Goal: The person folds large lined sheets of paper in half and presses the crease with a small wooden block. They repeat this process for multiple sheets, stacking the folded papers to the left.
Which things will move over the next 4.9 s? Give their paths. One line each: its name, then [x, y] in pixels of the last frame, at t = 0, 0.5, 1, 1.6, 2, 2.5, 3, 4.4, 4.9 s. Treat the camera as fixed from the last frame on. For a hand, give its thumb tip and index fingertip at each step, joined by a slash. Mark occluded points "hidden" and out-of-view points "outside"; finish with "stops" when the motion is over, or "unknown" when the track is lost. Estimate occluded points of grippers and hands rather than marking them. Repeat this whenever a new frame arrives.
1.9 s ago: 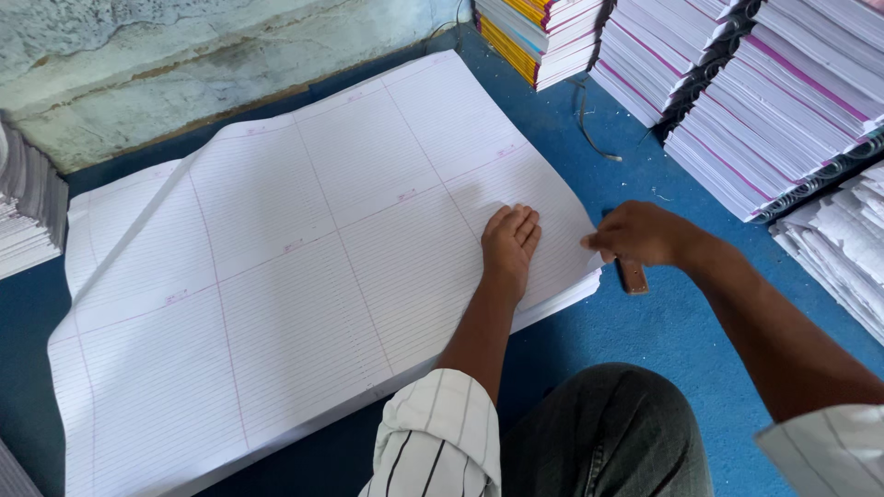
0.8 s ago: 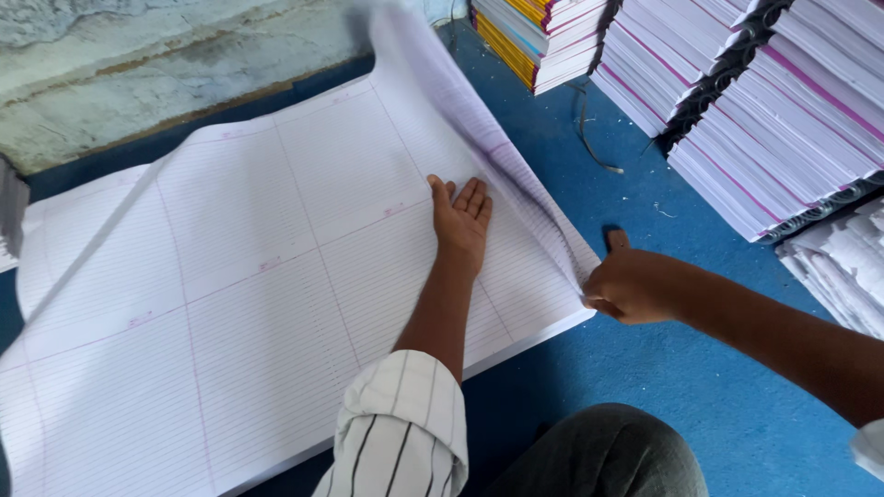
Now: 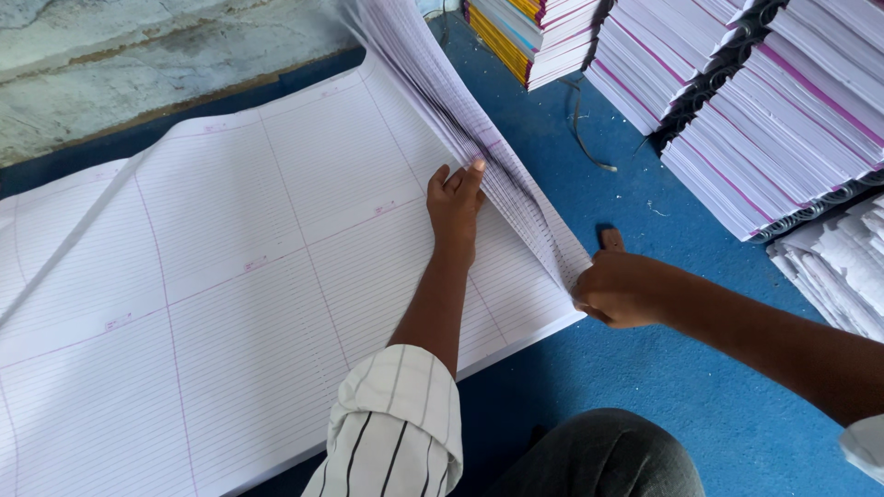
left hand: [483, 164]/[448, 170] [483, 167]/[451, 169] [482, 185]/[478, 160] [494, 173]/[486, 165] [490, 174]/[486, 164] [486, 171]/[486, 168] [487, 176]/[491, 180] [472, 174]/[451, 162] [531, 238]/[540, 239]
right hand: [589, 316]/[588, 308] [588, 314]/[597, 309] [593, 314]/[593, 312] [592, 314]/[594, 311] [590, 314]/[588, 308] [590, 314]/[593, 308] [592, 314]/[590, 310] [544, 217]/[554, 201] [555, 222]/[562, 218]

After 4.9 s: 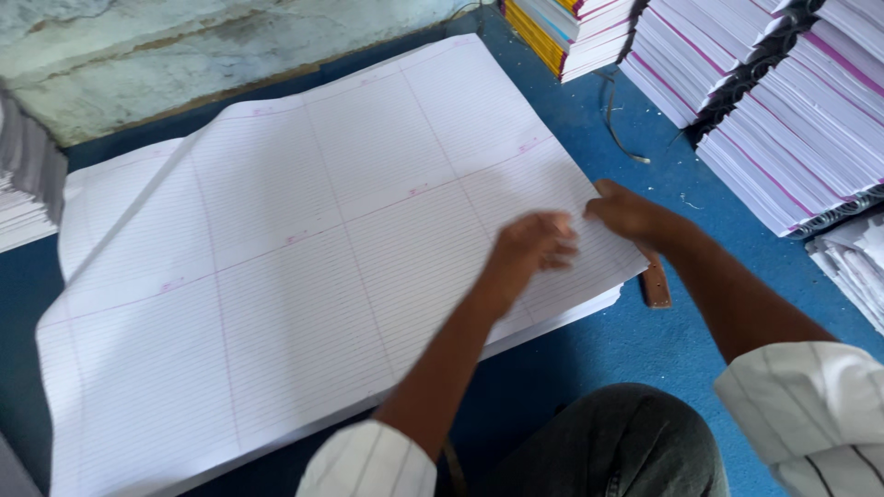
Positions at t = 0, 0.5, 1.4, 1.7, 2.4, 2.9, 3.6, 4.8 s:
batch of large lined paper sheets: [341, 228] [346, 228] [342, 229] [344, 225] [343, 222] [354, 220] [357, 221] [374, 210]
left hand: [561, 220]/[568, 223] [591, 300]/[600, 312] [274, 382]/[291, 367] [169, 422]/[194, 398] [42, 447]/[76, 449] [76, 386]/[71, 401] [89, 369]/[75, 374] [92, 347]/[95, 346]
right hand: [584, 209]/[590, 207] [600, 212]/[599, 191] [594, 223]/[594, 208] [597, 219]/[601, 208] [592, 215]/[603, 206] [581, 178]/[593, 179] [580, 181]/[603, 164] [591, 138]/[601, 149]

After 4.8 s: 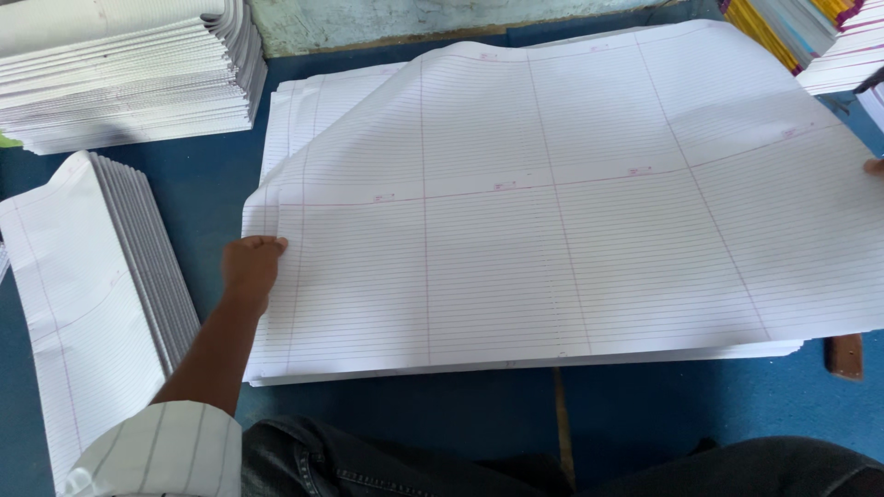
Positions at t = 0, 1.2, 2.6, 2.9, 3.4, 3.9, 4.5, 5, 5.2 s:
batch of large lined paper sheets: [555, 188] [576, 194] [536, 193] [517, 197] [512, 198] [501, 196] [505, 201] [496, 199] [496, 200]
left hand: [284, 242]/[283, 242] [367, 234]/[367, 240] [396, 235]/[394, 231] [424, 213]/[401, 242] [410, 227]/[407, 235] [400, 225]/[392, 229] [389, 229]/[384, 235] [383, 231]/[370, 237] [380, 231]/[368, 233]
right hand: [821, 170]/[827, 186] [737, 121]/[753, 128] [457, 230]/[468, 238] [425, 233]/[437, 243] [407, 237]/[420, 245] [553, 197]/[556, 176] [602, 214]/[638, 188] stops

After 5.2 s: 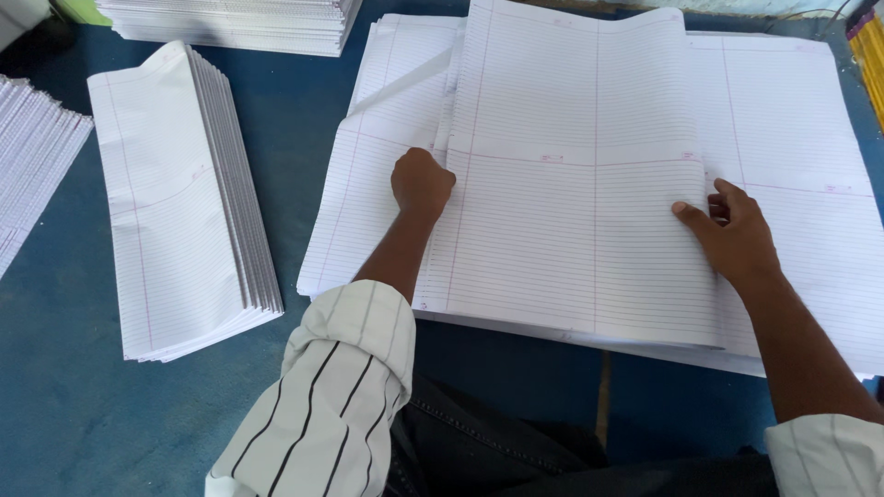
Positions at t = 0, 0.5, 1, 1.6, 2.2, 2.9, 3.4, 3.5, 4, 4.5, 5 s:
left hand: [446, 178]/[435, 178] [447, 179]/[436, 179] [444, 180]/[427, 174] [448, 177]/[431, 168] [443, 178]/[431, 169] [440, 180]/[433, 172] [439, 179]/[433, 173] [441, 179]/[434, 173] [443, 187]/[447, 161] [476, 180]/[462, 181] [514, 195]/[501, 161]
right hand: [676, 207]/[722, 186] [672, 207]/[718, 186] [685, 185]/[716, 167] [685, 191]/[701, 163] [678, 194]/[697, 162] [663, 204]/[690, 166] [660, 206]/[689, 166] [661, 206]/[691, 166] [662, 210]/[695, 168] [656, 212]/[655, 191] [658, 211]/[655, 191]

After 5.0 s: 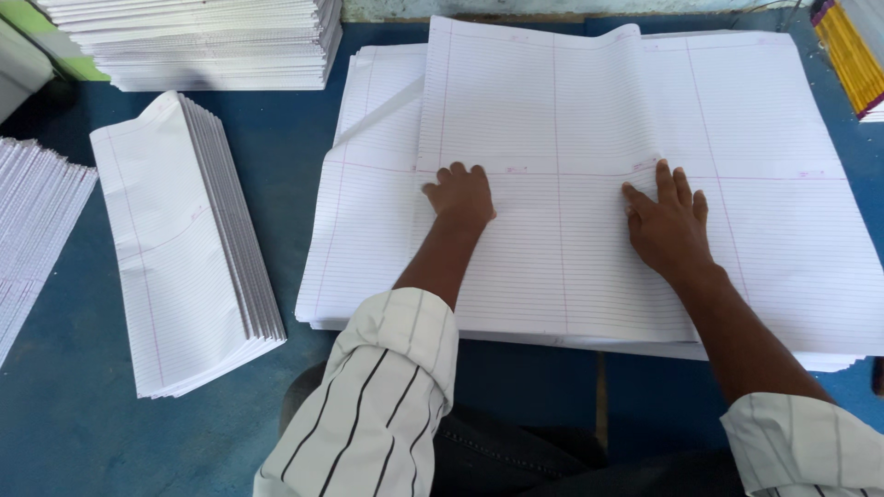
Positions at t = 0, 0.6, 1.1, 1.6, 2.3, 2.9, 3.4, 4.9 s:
small brown wooden block: [879, 376] [879, 376] [879, 376] [879, 376] [879, 376] outside [766, 173] [664, 197]
left hand: [491, 207]/[476, 176] [491, 205]/[508, 181] [493, 208]/[509, 180] [491, 210]/[510, 181] [485, 214]/[507, 182] [487, 214]/[506, 183] [494, 211]/[510, 182] [525, 245]/[509, 183]
right hand: [629, 210]/[625, 191] [638, 207]/[647, 185] [764, 195]/[775, 185] outside outside outside [759, 188]/[761, 159] [668, 209]/[661, 185]

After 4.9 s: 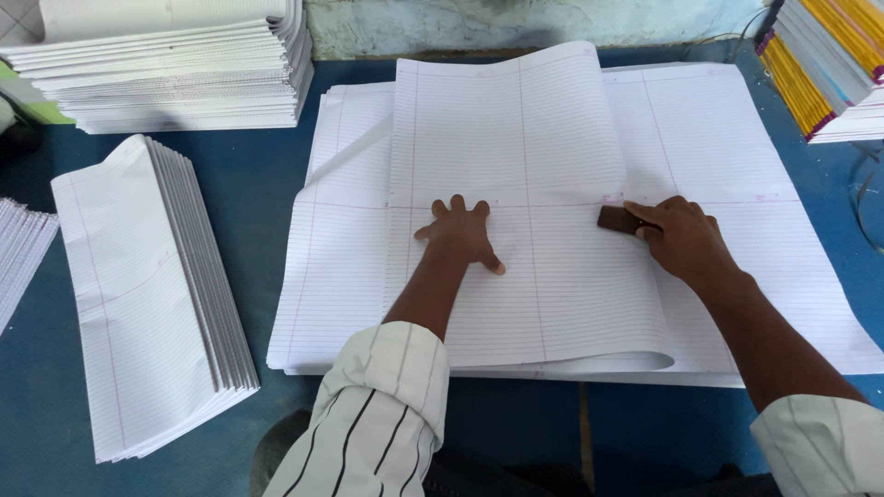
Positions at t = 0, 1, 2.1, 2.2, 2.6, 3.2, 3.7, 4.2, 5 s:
small brown wooden block: [630, 222] [615, 179] [602, 120] [601, 116] [599, 97] [600, 78] [601, 90] [605, 120] [614, 164]
left hand: [500, 274]/[481, 212] [496, 277]/[481, 207] [491, 282]/[492, 194] [489, 281]/[491, 193] [486, 280]/[490, 191] [486, 279]/[489, 191] [484, 279]/[489, 192] [491, 278]/[492, 196] [500, 275]/[487, 204]
right hand: [639, 230]/[631, 206] [624, 188]/[615, 164] [609, 133]/[605, 112] [609, 128]/[606, 107] [606, 109]/[606, 88] [606, 93]/[611, 72] [608, 104]/[610, 83] [610, 132]/[608, 109] [622, 177]/[615, 153]

